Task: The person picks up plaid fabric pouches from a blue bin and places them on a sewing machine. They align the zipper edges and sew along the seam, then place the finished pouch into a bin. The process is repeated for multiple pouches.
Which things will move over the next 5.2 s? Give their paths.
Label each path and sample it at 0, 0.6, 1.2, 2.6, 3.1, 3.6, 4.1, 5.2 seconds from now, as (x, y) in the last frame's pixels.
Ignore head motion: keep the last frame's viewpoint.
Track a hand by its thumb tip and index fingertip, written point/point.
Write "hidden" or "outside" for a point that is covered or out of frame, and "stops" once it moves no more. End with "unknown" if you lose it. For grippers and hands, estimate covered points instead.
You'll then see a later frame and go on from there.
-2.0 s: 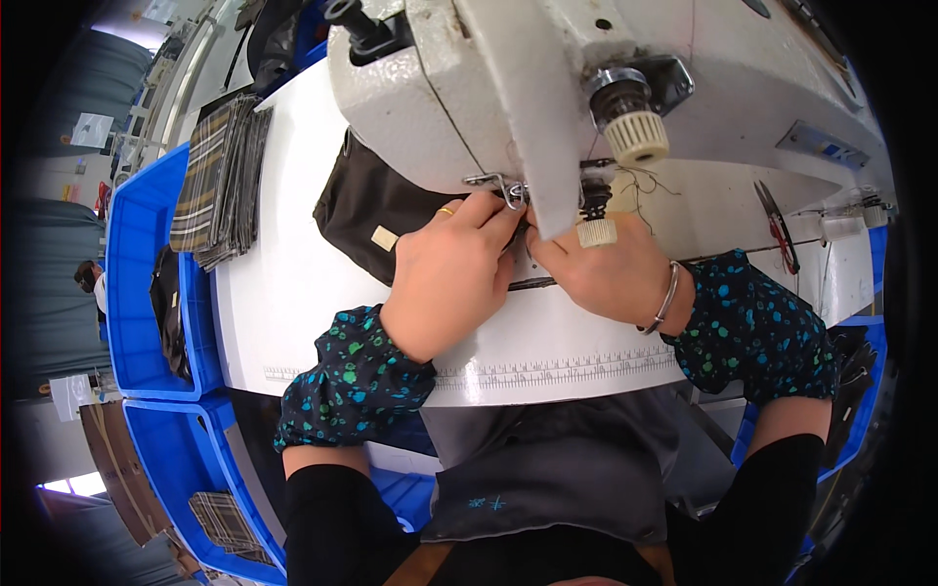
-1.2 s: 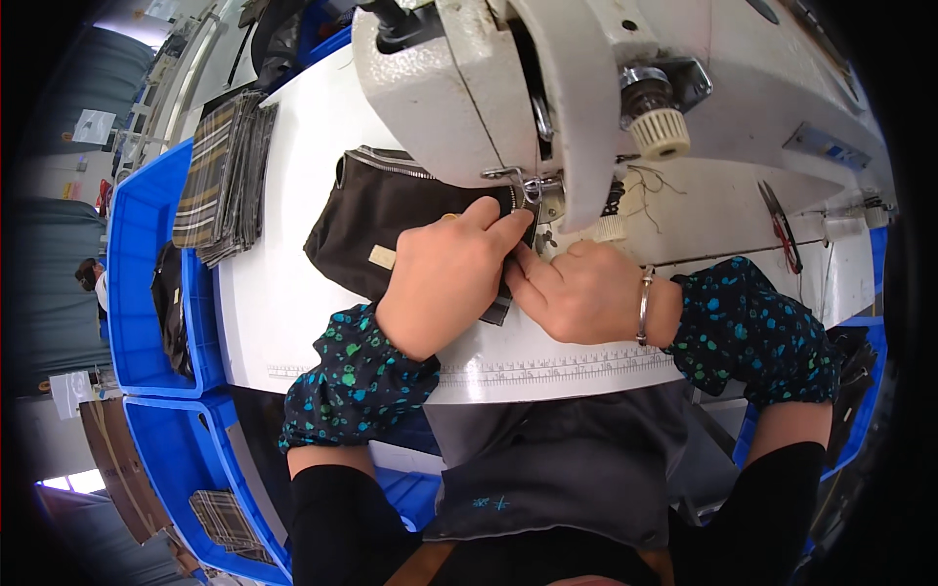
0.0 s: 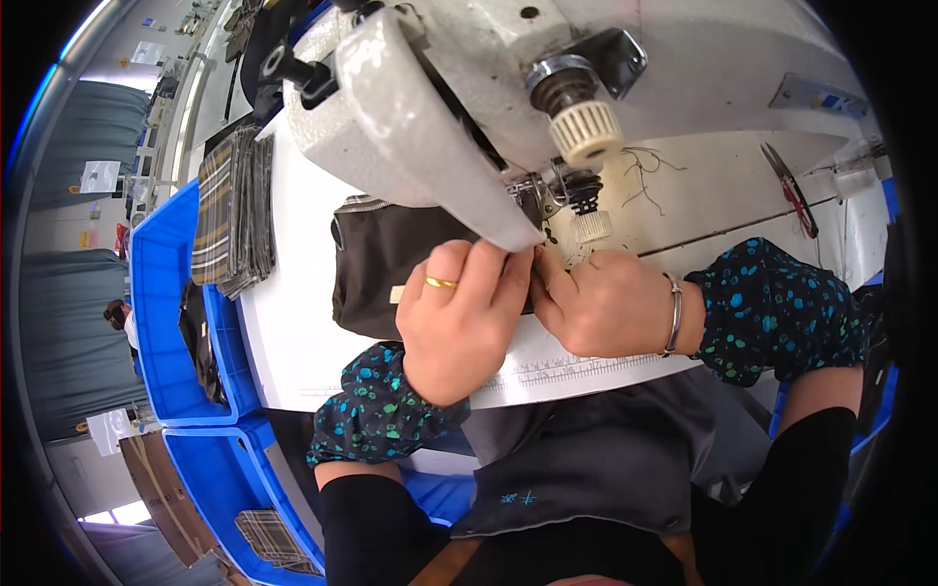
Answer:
dark zippered pouch with plaid lining: (428, 271) (433, 263) (433, 255) (427, 232) stops
left hand: (505, 280)/(525, 238) (523, 277)/(534, 240) (519, 259)/(534, 214) (508, 258)/(521, 228) (515, 255)/(515, 227) (525, 258)/(526, 233) (504, 265)/(509, 234) (504, 244)/(522, 224)
right hand: (561, 306)/(554, 281) (564, 307)/(561, 282) (567, 290)/(551, 259) (677, 159)/(685, 160) (550, 289)/(561, 275) (566, 287)/(566, 270) (568, 291)/(560, 264) (566, 283)/(546, 254)

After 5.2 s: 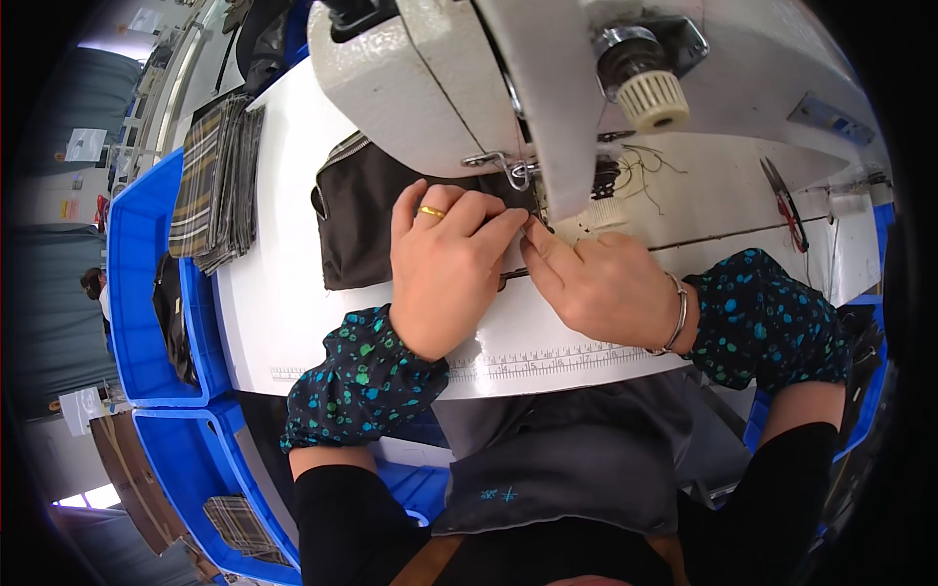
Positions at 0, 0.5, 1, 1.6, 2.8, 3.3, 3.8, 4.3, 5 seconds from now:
dark zippered pouch with plaid lining: (419, 214) (417, 211) (414, 218) (408, 198) (393, 198) (457, 293) (466, 301) (461, 292) (460, 282)
left hand: (499, 230)/(519, 211) (490, 227)/(521, 209) (487, 227)/(521, 210) (490, 217)/(519, 197) (472, 228)/(488, 196) (473, 236)/(498, 184) (520, 266)/(526, 233) (521, 272)/(527, 236) (518, 297)/(530, 251)
right hand: (558, 275)/(540, 244) (555, 277)/(539, 246) (556, 281)/(537, 250) (557, 294)/(540, 260) (546, 292)/(543, 269) (543, 319)/(543, 292) (563, 322)/(555, 290) (560, 339)/(569, 312) (573, 356)/(573, 325)

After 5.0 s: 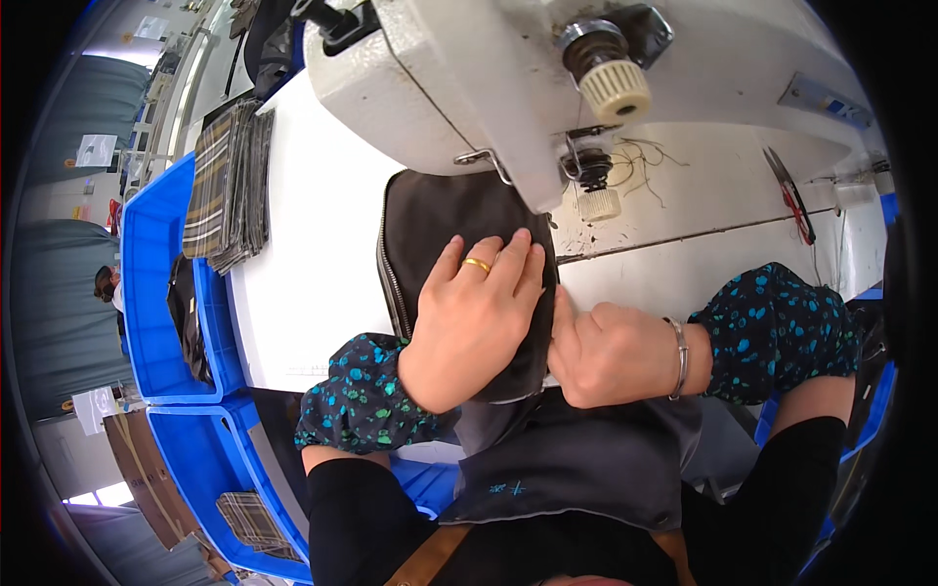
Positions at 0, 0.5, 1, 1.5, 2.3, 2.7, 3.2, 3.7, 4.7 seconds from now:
dark zippered pouch with plaid lining: (466, 278) (462, 229) (456, 207) (451, 191) (454, 191) (450, 179) (442, 172) (441, 165) (537, 356)
left hand: (523, 293)/(533, 247) (516, 232)/(521, 200) (524, 258)/(527, 220) (515, 285)/(510, 212) (504, 273)/(516, 262) (502, 262)/(516, 249) (497, 243)/(512, 218) (497, 219)/(517, 197) (600, 417)/(623, 396)
right hand: (578, 351)/(578, 320) (564, 294)/(577, 279) (563, 284)/(576, 274) (548, 272)/(545, 248) (558, 272)/(556, 263) (554, 255)/(559, 251) (583, 227)/(587, 220) (575, 228)/(572, 223) (580, 357)/(564, 309)

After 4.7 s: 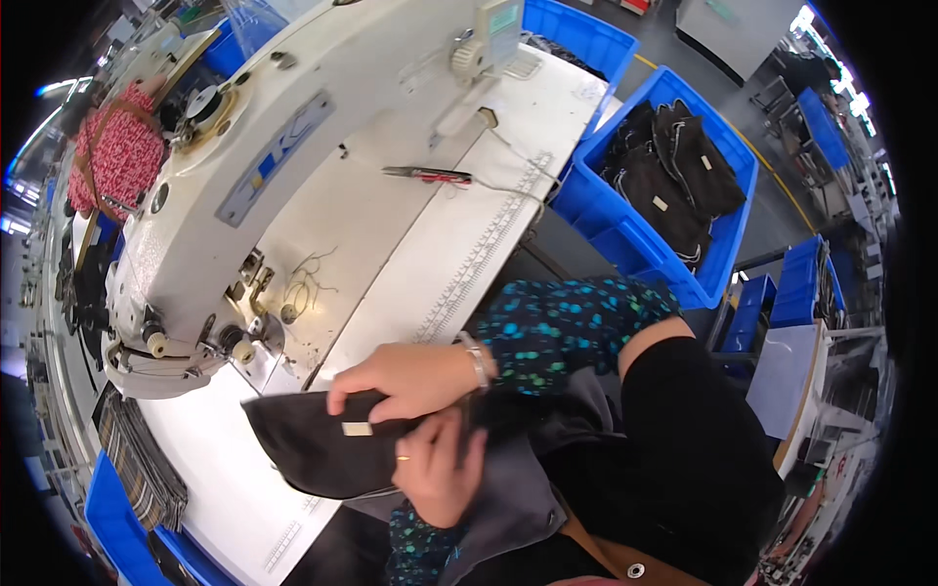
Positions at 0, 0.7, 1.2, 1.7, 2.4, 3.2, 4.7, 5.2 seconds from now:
dark zippered pouch with plaid lining: (344, 442) (694, 188) (657, 198) stops
plaid fabric panel: (129, 461) (129, 461) (129, 461) (129, 480) (247, 470) (283, 435) (292, 443) (292, 443)
dark zippered pouch with plaid lining: (185, 577) (185, 577) (185, 577) (185, 577) (185, 577) (185, 561) outside (214, 584)
left hand: (456, 441)/(444, 417) (356, 423)/(349, 411) (375, 418)/(361, 407) (155, 475)/(153, 473) (252, 432)/(264, 427) (190, 575)/outside outside outside
right hand: (374, 421)/(337, 402) (717, 187)/(704, 159) (657, 207)/(652, 194) (437, 322)/(433, 320) (385, 417)/(363, 416) (370, 408)/(349, 400) (372, 402)/(336, 403) (363, 437)/(328, 430)

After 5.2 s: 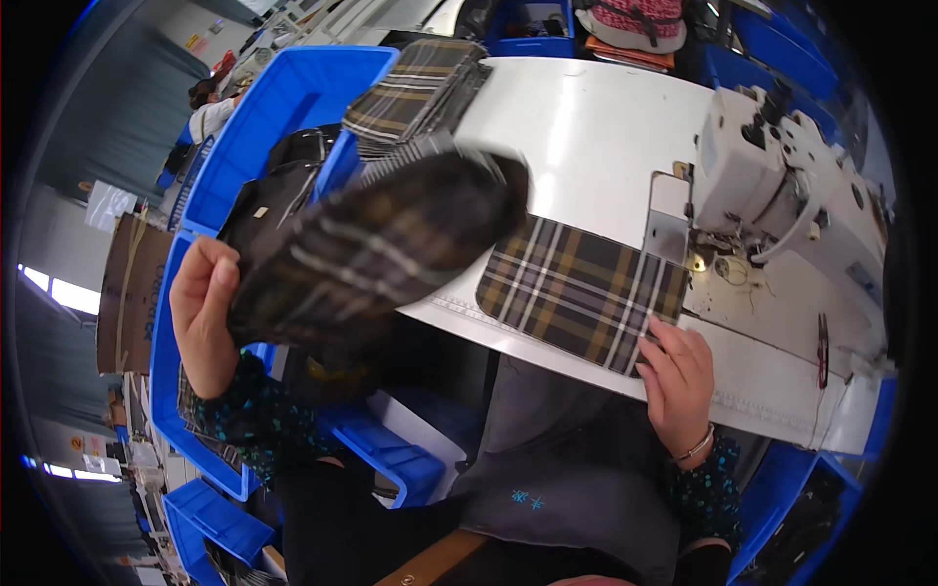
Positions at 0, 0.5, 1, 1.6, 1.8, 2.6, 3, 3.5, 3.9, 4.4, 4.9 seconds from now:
plaid fabric panel: (580, 293) (580, 293) (580, 293) (580, 293) (580, 293) (580, 293) (580, 293) (651, 281) hidden hidden hidden
dark zippered pouch with plaid lining: (374, 249) (568, 405) (574, 446) (584, 446) (583, 447) (598, 322) (606, 281) (610, 279) (608, 276) stops
left hand: (223, 259)/(229, 278) (480, 341)/(462, 342) (586, 442)/(580, 442) (580, 375)/(587, 374) (576, 397)/(595, 395) (403, 339)/(419, 305) (613, 242)/(605, 214) (651, 270)/(650, 256) (654, 273)/(653, 259) (666, 270)/(660, 260) (660, 267)/(652, 254)
right hand: (637, 375)/(638, 340) (628, 442)/(628, 425) (590, 468)/(596, 438) (614, 479)/(614, 471) (616, 478)/(615, 471) (675, 415)/(684, 398) (648, 355)/(648, 339) (646, 362)/(648, 343) (648, 374)/(648, 353) (656, 343)/(662, 321) (656, 345)/(663, 320)

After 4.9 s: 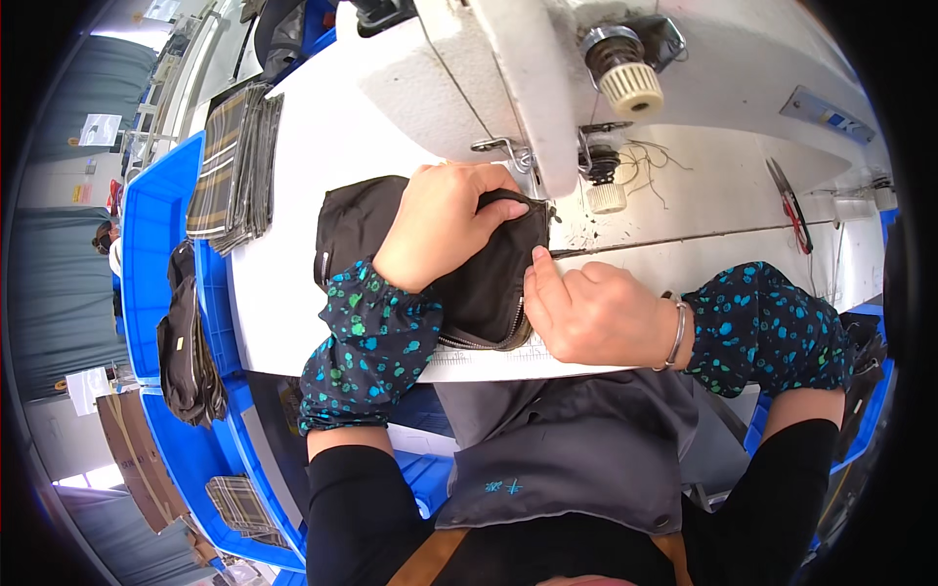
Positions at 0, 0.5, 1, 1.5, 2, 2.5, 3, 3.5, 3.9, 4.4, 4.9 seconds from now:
dark zippered pouch with plaid lining: (434, 264) (436, 258) (435, 258) (435, 251) (436, 237) (433, 230) (432, 222) (428, 219) (430, 218) (432, 231) (428, 210)
left hand: (520, 209)/(506, 198) (526, 202)/(509, 190) (524, 200)/(505, 192) (519, 189)/(502, 178) (521, 162)/(511, 150) (506, 152)/(485, 135) (521, 281)/(531, 238) (515, 272)/(531, 249) (504, 258)/(516, 243) (513, 282)/(538, 257) (534, 245)/(539, 227)
right hand: (555, 301)/(549, 270) (554, 298)/(549, 267) (554, 295)/(549, 268) (556, 279)/(552, 256) (568, 254)/(553, 229) (570, 244)/(547, 214) (572, 292)/(565, 274) (563, 294)/(553, 275) (563, 285)/(556, 268) (566, 291)/(573, 285) (576, 268)/(558, 240)

